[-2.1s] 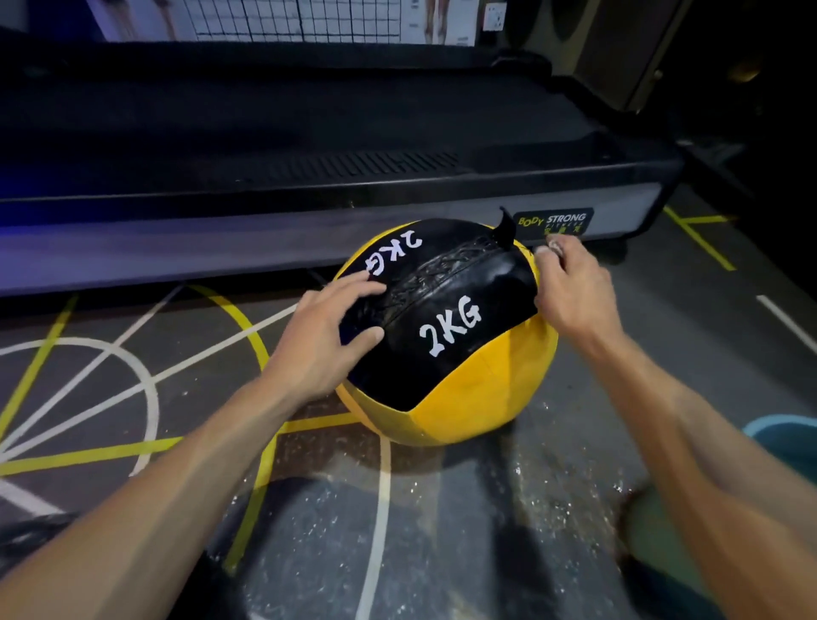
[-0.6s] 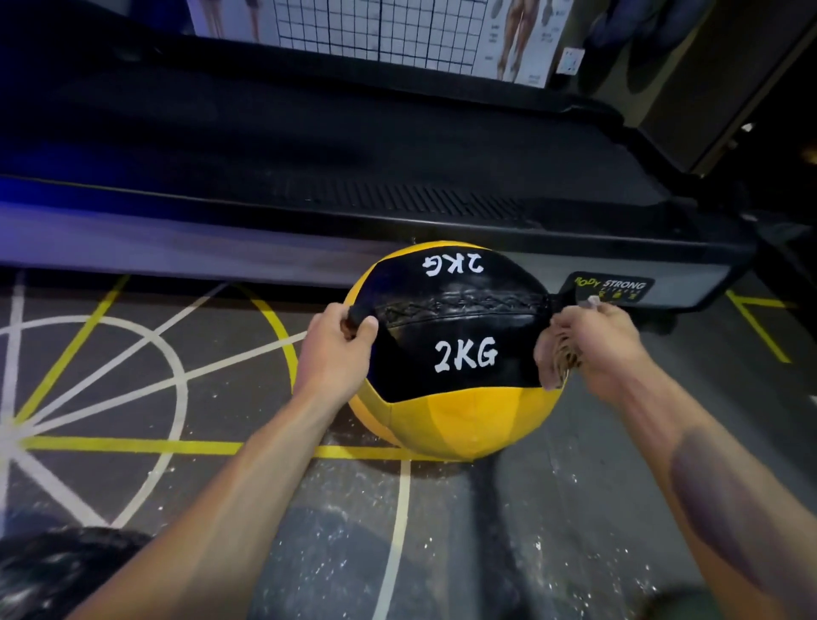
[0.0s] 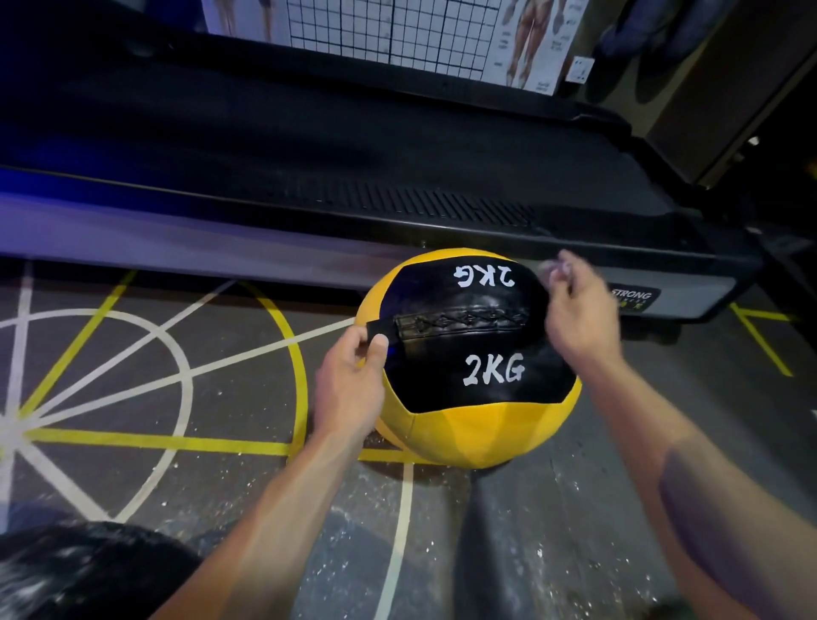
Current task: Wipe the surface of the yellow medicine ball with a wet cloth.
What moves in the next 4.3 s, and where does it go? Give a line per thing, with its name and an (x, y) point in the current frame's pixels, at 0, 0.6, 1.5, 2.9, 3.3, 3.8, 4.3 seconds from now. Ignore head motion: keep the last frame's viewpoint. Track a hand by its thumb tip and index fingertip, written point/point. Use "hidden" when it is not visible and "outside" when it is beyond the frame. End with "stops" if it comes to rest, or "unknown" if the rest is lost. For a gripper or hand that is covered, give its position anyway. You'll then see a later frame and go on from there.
yellow and black 2KG medicine ball: (468, 358) (465, 355) (473, 352) (478, 346) (480, 353) (487, 357) (498, 361)
pink cloth: (551, 272) (424, 284) (390, 422) (369, 343) (403, 443) (441, 471) (402, 451)
left hand: (380, 332)/(383, 347) (370, 325)/(368, 351) (367, 281)/(395, 317) (412, 299)/(408, 315) (415, 307)/(411, 323) (403, 308)/(400, 322) (451, 352)/(444, 298)
right hand: (565, 266)/(551, 261) (441, 333)/(418, 316) (408, 470)/(386, 427) (363, 371)/(348, 337) (406, 479)/(403, 452) (450, 507)/(428, 483) (428, 461)/(410, 438)

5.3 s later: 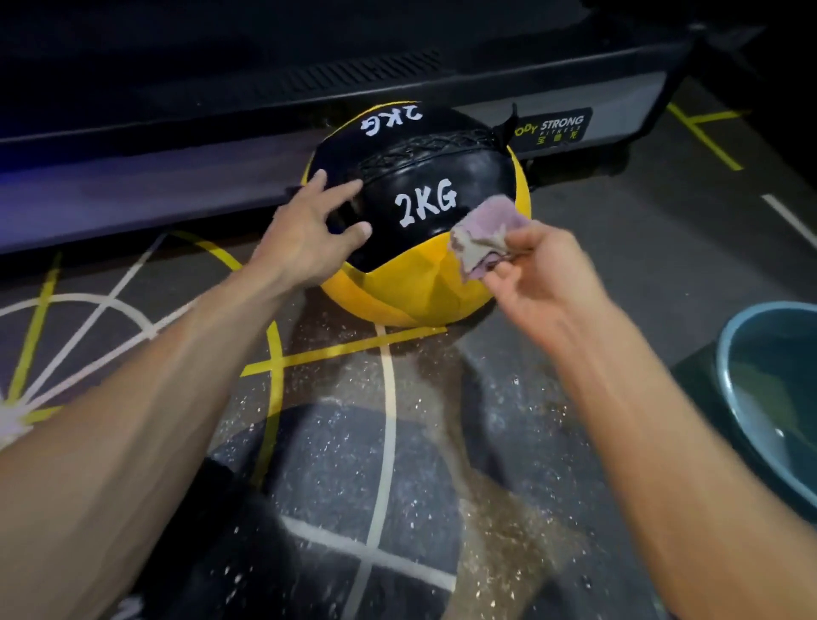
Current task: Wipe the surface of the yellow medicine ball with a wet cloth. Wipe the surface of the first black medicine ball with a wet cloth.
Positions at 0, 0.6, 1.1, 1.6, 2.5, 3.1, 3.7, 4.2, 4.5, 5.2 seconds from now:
pink cloth: (486, 235) hidden hidden hidden hidden hidden outside outside outside outside

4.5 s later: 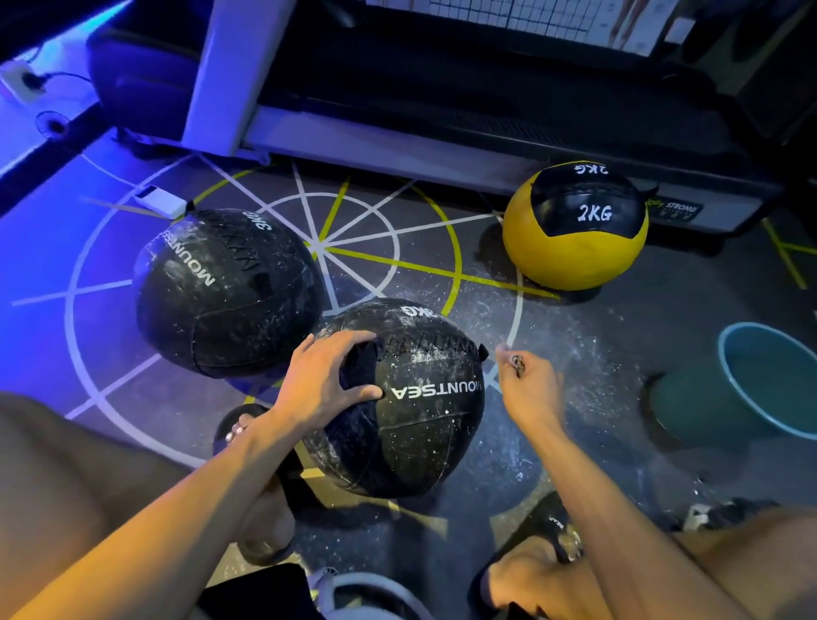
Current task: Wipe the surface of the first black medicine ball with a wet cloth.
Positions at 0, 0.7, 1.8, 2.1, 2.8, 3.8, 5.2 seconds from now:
pink cloth: (507, 363) (488, 363) (445, 347) (411, 357) (454, 333) (429, 340) (429, 437)
black 3KG medicine ball: (394, 398) (398, 399) (405, 402) (407, 403) (402, 405) (409, 407) (418, 404)
left hand: (386, 391)/(374, 334) (398, 390)/(388, 342) (407, 398)/(392, 342) (410, 395)/(394, 344) (384, 369)/(383, 361) (390, 375)/(389, 347) (387, 365)/(383, 373)
right hand: (505, 344)/(503, 380) (500, 376)/(489, 366) (452, 377)/(436, 358) (407, 392)/(389, 378) (456, 353)/(441, 349) (450, 334)/(426, 340) (432, 391)/(444, 413)

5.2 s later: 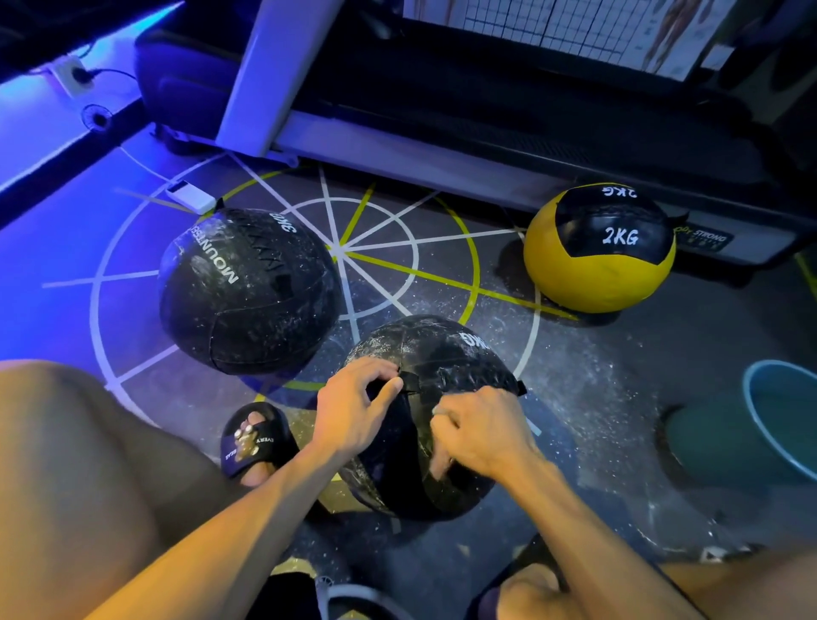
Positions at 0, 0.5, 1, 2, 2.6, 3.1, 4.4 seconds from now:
pink cloth: (440, 454) (422, 403) (433, 372) (441, 421) (464, 356) (515, 358) (529, 428)
black 3KG medicine ball: (428, 417) (427, 418) (432, 421) (438, 418) (441, 422) (443, 425) (441, 416)
left hand: (402, 377)/(397, 384) (404, 378)/(401, 386) (411, 383)/(410, 390) (421, 373)/(423, 378) (446, 434)/(450, 391) (457, 442)/(438, 410) (464, 380)/(465, 349)
right hand: (446, 407)/(457, 431) (438, 398)/(437, 420) (431, 412)/(417, 401) (459, 410)/(437, 404) (484, 391)/(456, 360) (521, 367)/(507, 348) (532, 431)/(539, 411)

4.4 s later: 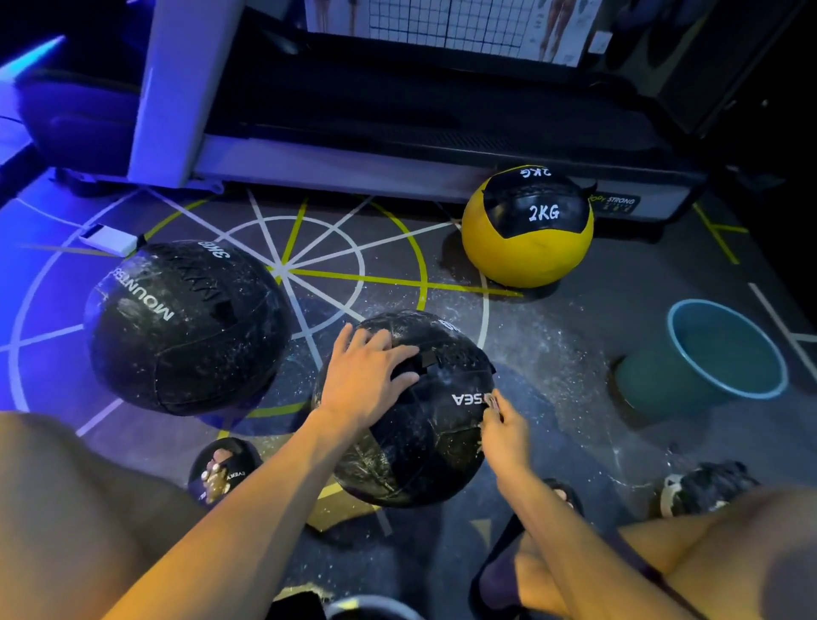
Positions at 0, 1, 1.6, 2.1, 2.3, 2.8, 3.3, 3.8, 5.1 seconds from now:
pink cloth: (490, 403) (471, 422) (449, 388) (434, 371) (425, 377) (482, 371) (428, 364) (431, 359) (374, 373)
black 3KG medicine ball: (405, 408) (373, 413) (364, 417) (366, 419) (368, 423) (364, 431) (371, 433) (375, 430) (377, 435)
left hand: (419, 369)/(416, 340) (322, 388)/(327, 364) (340, 401)/(333, 374) (343, 403)/(338, 379) (345, 412)/(338, 387) (340, 418)/(322, 413) (355, 429)/(337, 426) (362, 425)/(348, 418) (363, 437)/(374, 410)
right hand: (492, 404)/(496, 385) (482, 387)/(474, 392) (456, 395)/(452, 375) (433, 388)/(429, 362) (407, 398)/(396, 376) (491, 358)/(477, 370) (427, 382)/(416, 370) (435, 383)/(428, 366) (379, 416)/(355, 385)

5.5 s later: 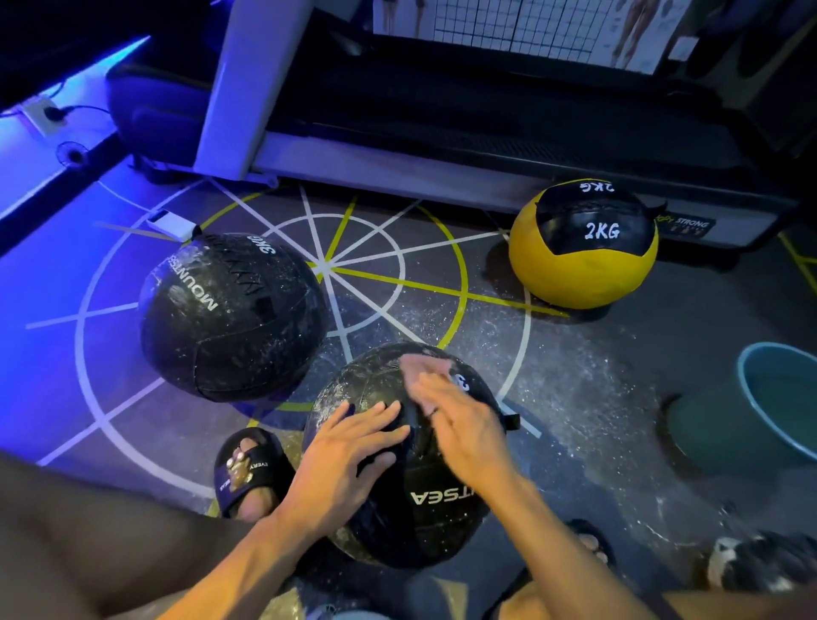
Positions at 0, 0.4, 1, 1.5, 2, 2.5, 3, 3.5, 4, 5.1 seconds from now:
pink cloth: (425, 375) (450, 369) (471, 398) (489, 389) (496, 401) (488, 432) (461, 372) (418, 396) (434, 375) (419, 357)
black 3KG medicine ball: (405, 454) (408, 456) (417, 464) (417, 464) (421, 459) (410, 463) (414, 458) (421, 455) (423, 456) (430, 459)
left hand: (395, 453)/(410, 424) (400, 453)/(422, 427) (414, 456)/(443, 437) (418, 454)/(445, 438) (425, 442)/(453, 422) (399, 446)/(400, 433) (402, 439)/(408, 424) (411, 450)/(421, 431) (423, 441)/(433, 427) (441, 451)/(451, 436)
right hand: (435, 402)/(418, 376) (455, 394)/(443, 367) (458, 423)/(448, 398) (485, 404)/(474, 389) (494, 426)/(483, 394) (478, 448)/(486, 410) (469, 396)/(452, 364) (422, 414)/(403, 396) (439, 393)/(416, 387) (423, 366)/(412, 382)

